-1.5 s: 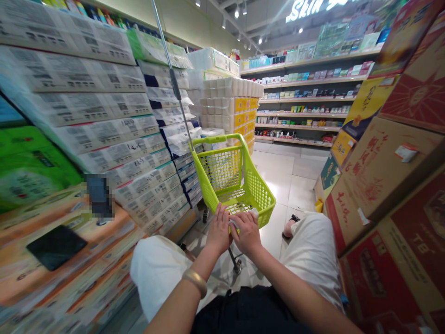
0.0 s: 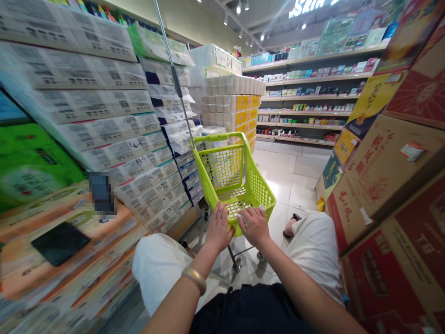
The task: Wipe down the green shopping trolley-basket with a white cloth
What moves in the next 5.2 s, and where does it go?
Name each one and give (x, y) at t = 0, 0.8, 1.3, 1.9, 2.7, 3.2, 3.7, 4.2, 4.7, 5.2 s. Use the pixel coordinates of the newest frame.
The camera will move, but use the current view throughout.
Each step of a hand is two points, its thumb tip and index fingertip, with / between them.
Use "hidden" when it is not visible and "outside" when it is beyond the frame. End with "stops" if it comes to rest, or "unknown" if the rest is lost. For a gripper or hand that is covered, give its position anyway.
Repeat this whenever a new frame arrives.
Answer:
white cloth: (252, 212) (266, 207) (262, 209) (254, 211) (266, 207) (256, 211) (245, 215) (246, 215) (269, 207) (266, 209)
right hand: (239, 217)/(239, 215) (253, 210)/(252, 210) (250, 212)/(249, 212) (242, 217)/(241, 215) (254, 212)/(253, 211) (244, 216)/(243, 215) (232, 221)/(232, 220) (233, 220)/(232, 220) (256, 211)/(254, 211) (254, 213)/(253, 214)

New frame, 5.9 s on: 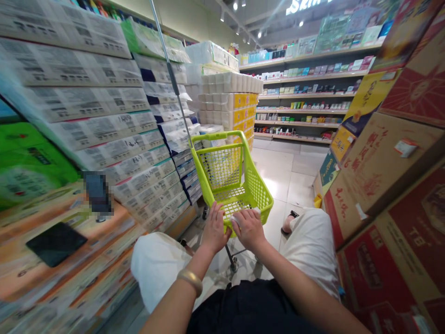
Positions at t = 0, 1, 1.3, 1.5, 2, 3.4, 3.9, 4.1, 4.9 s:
white cloth: (247, 213) (240, 215) (258, 211) (269, 206) (250, 213) (249, 215) (248, 215) (249, 215) (268, 215)
right hand: (233, 222)/(233, 218) (225, 223)/(224, 220) (246, 216)/(246, 214) (259, 210)/(258, 209) (237, 220)/(237, 218) (237, 223)/(235, 220) (235, 221)/(235, 220) (236, 223)/(235, 220) (258, 217)/(256, 217)

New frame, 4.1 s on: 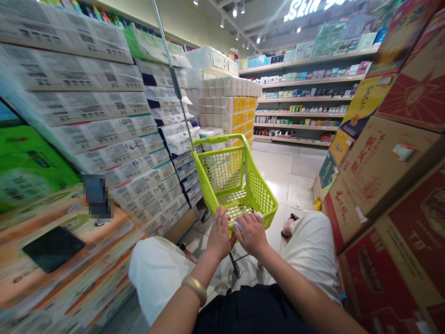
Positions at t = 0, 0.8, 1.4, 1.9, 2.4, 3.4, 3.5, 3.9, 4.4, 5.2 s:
white cloth: (249, 218) (268, 217) (235, 229) (257, 205) (239, 219) (244, 206) (236, 216) (246, 196) (244, 191) (247, 189)
left hand: (231, 231)/(233, 220) (224, 233)/(227, 221) (198, 227)/(202, 206) (220, 239)/(230, 225) (227, 239)/(232, 221) (222, 242)/(227, 233) (221, 241)/(226, 232) (219, 236)/(223, 227) (216, 225)/(216, 222) (218, 227)/(218, 223)
right hand: (236, 226)/(235, 223) (258, 220)/(256, 220) (229, 233)/(226, 228) (259, 207)/(254, 202) (229, 236)/(226, 233) (232, 218)/(232, 220) (225, 229)/(225, 229) (235, 203)/(235, 205) (236, 198)/(234, 197) (238, 195)/(237, 196)

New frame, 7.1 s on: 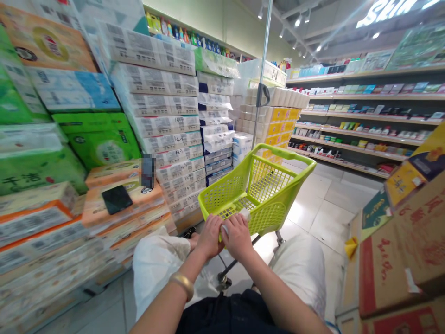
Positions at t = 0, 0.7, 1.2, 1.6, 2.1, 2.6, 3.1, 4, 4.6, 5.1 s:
white cloth: (236, 219) (243, 214) (236, 218) (258, 207) (241, 217) (247, 216) (239, 220) (259, 208) (258, 208) (253, 212)
left hand: (224, 236)/(226, 227) (223, 235)/(224, 230) (223, 237)/(226, 228) (225, 236)/(227, 231) (225, 236)/(225, 231) (224, 238)/(225, 234) (228, 237)/(227, 234) (225, 239)/(225, 235) stops
right hand: (224, 226)/(223, 226) (231, 222)/(231, 222) (222, 227)/(221, 228) (247, 209)/(246, 211) (228, 225)/(227, 226) (235, 222)/(234, 223) (227, 230)/(227, 231) (248, 211)/(246, 213) (247, 211)/(246, 214) (242, 217)/(241, 219)

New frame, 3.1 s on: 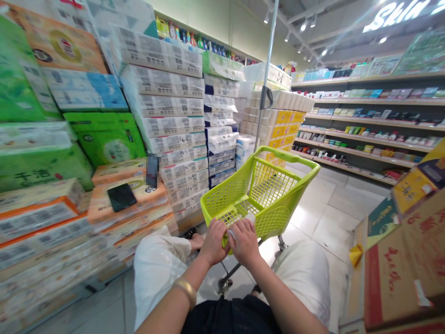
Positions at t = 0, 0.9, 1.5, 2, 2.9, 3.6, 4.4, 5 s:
white cloth: (242, 223) (262, 211) (261, 210) (256, 215) (261, 212) (260, 213) (249, 219) (254, 216)
right hand: (230, 232)/(229, 233) (250, 213)/(249, 216) (250, 214)/(248, 216) (244, 219)/(243, 222) (250, 214)/(248, 216) (248, 216)/(245, 218) (234, 227)/(232, 226) (242, 221)/(240, 222)

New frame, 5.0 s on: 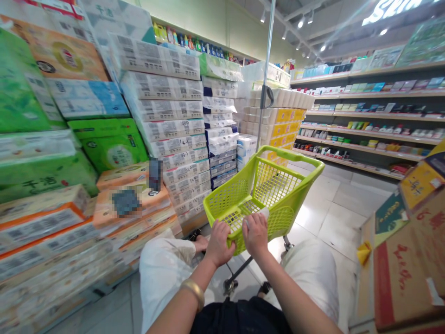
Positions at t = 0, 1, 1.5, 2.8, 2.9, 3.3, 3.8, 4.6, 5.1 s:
green shopping trolley: (259, 198) (258, 198) (259, 198) (259, 199) (259, 199) (257, 199) (255, 201) (249, 208) (251, 210)
white cloth: (257, 216) (262, 216) (253, 219) (270, 213) (268, 211) (262, 213) (277, 202) (265, 215) (276, 211)
left hand: (232, 240)/(231, 238) (232, 243)/(231, 240) (233, 242)/(232, 240) (232, 245)/(233, 242) (232, 244)/(233, 241) (228, 242)/(228, 239) (232, 238)/(233, 221) (228, 238)/(227, 236) (227, 241)/(227, 239)
right hand: (245, 222)/(243, 223) (249, 221)/(248, 223) (241, 228)/(240, 230) (256, 215)/(254, 218) (256, 214)/(254, 217) (249, 219)/(249, 221) (263, 206)/(261, 209) (248, 221)/(246, 221) (260, 218)/(256, 217)

